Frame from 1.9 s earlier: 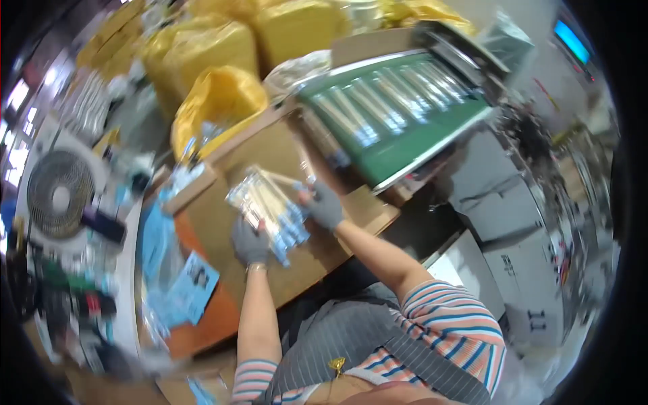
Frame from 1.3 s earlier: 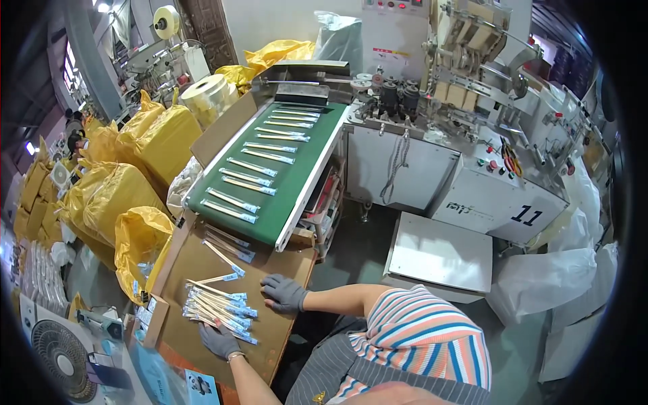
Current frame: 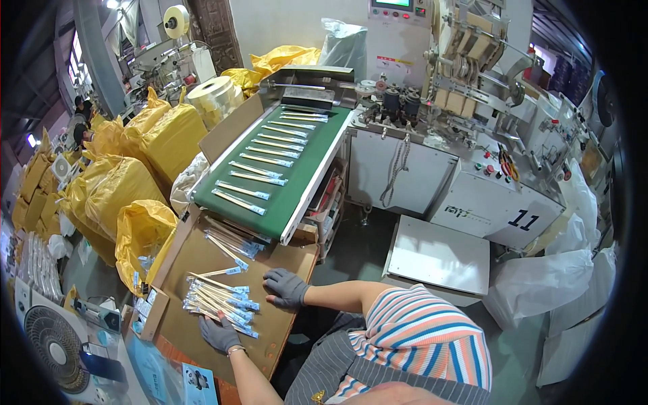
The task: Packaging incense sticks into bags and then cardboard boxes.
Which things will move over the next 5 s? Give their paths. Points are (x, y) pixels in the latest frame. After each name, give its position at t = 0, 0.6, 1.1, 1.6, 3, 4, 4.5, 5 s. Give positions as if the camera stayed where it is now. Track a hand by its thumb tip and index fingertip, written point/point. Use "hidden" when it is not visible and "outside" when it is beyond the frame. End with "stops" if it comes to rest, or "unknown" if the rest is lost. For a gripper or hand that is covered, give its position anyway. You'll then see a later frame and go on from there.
bundle of wrapped sticks: (220, 303) (220, 303) (220, 303) (220, 303) (220, 303) (220, 303) (225, 288) (183, 298)
right hand: (269, 298)/(267, 285) (269, 298)/(266, 284) (269, 298)/(266, 284) (269, 298)/(266, 285) (270, 300)/(267, 286) (251, 185)/(250, 169) (216, 254)/(229, 235) (204, 309)/(191, 299)

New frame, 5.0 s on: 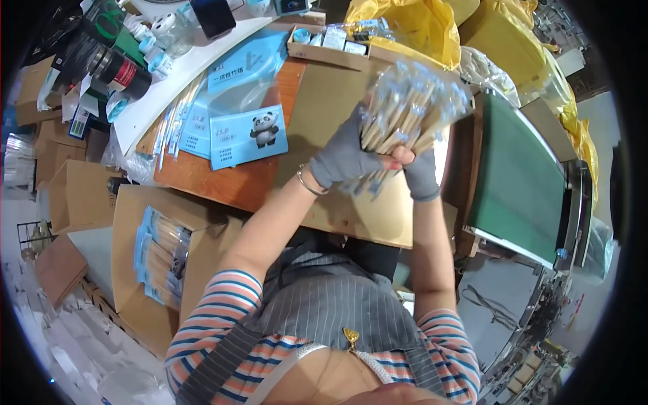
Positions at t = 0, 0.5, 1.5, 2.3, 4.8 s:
bundle of wrapped sticks: (407, 119) (350, 257) (337, 266) (336, 277) hidden
blue panda-print plastic bag: (247, 137) (247, 137) (303, 153) (338, 198) hidden
left hand: (393, 161)/(386, 109) (368, 226)/(379, 209) (316, 176)/(303, 182) (321, 269)/(309, 262) (274, 191)/(261, 164)
right hand: (396, 150)/(393, 118) (355, 206)/(360, 163) (348, 206)/(334, 199) (349, 264)/(337, 253) (359, 221)/(379, 199)

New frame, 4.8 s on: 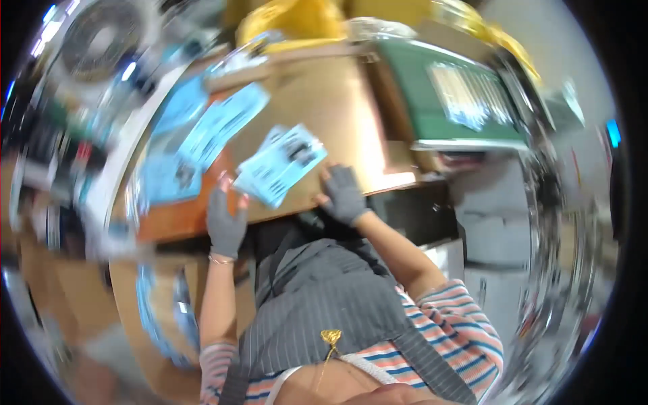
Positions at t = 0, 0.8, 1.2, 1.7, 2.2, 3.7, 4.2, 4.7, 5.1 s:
bundle of wrapped sticks: (464, 95) (464, 95) (464, 95) (464, 95) (464, 95) (464, 95) (464, 95) (348, 112) (331, 111)
blue panda-print plastic bag: (282, 165) (233, 168) stops
left hand: (238, 202)/(218, 185) (244, 180)/(236, 153) (313, 155)/(305, 139) unknown
right hand: (324, 197)/(330, 170) (308, 201)/(316, 172) (308, 199)/(315, 171) unknown

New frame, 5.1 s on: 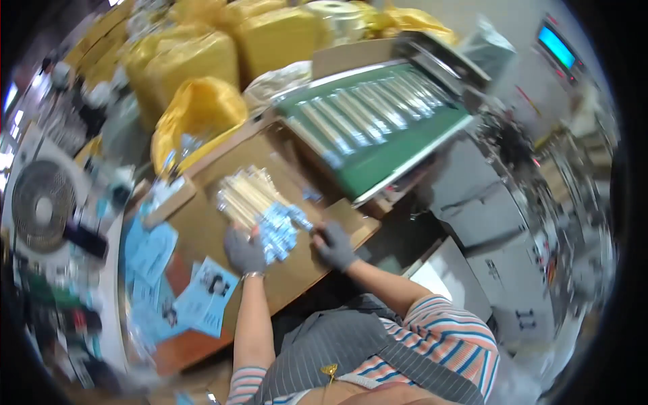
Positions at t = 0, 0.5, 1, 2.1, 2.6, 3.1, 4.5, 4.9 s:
bundle of wrapped sticks: (257, 211) (259, 212) (259, 212) (259, 212) (259, 212) (259, 212) (303, 309) (312, 317)
right hand: (316, 235)/(318, 226) (312, 248)/(313, 238) (312, 249)/(314, 240) (310, 253)/(313, 241) (389, 114)/(410, 101) (330, 148)/(325, 134) (263, 281)/(250, 271) (275, 283)/(277, 286)

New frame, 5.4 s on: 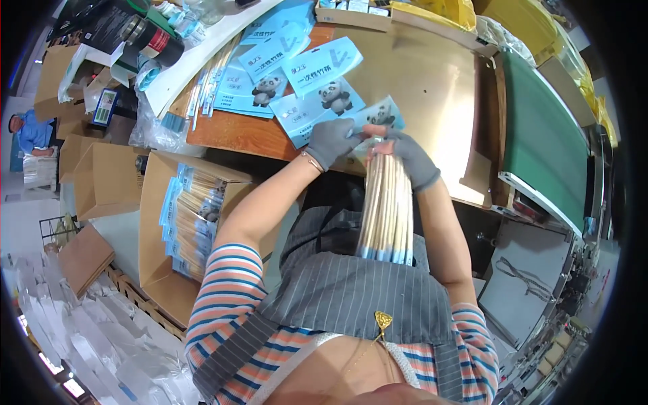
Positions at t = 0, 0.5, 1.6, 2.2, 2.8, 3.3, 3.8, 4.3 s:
bundle of wrapped sticks: (387, 205) (402, 200) (142, 199) (215, 205) stops
blue panda-print plastic bag: (369, 126) (384, 129) (139, 199) (213, 205) stops
cardboard box of filled blue bags: (195, 223) (195, 223) (195, 223) (193, 242) (178, 250) (189, 249) (164, 258) (142, 289)
left hand: (360, 136)/(348, 133) (391, 179)/(391, 162) (118, 249)/(110, 245) (191, 306)/(189, 312) (182, 320)/(191, 323) (164, 274)/(165, 273) (146, 264)/(147, 262) (130, 265)/(130, 260)
right hand: (385, 147)/(366, 131) (397, 141)/(381, 130) (127, 194)/(123, 190) (267, 233)/(275, 237) (246, 318)/(252, 315) (254, 304)/(265, 302) (217, 310)/(221, 310) (168, 326)/(168, 327)

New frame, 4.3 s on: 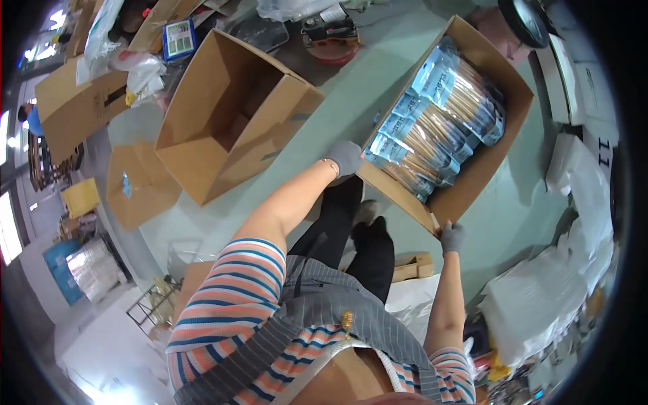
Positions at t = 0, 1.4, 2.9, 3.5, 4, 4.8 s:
cardboard box of filled blue bags: (446, 127) (266, 136) (191, 197) (191, 197) (191, 197) hidden
flat cardboard sheet: (194, 283) (194, 283) (194, 283) (260, 344) (252, 300) (427, 379)
left hand: (363, 156)/(352, 157) (222, 132)/(222, 133) (158, 182)/(153, 184) (236, 186)/(239, 171) (233, 322)/(251, 336) (296, 68)/(268, 38)
right hand: (448, 217)/(443, 224) (288, 239)/(287, 250) (278, 368)/(293, 383) (267, 359)/(279, 371) (222, 333)/(241, 347) (452, 361)/(465, 365)

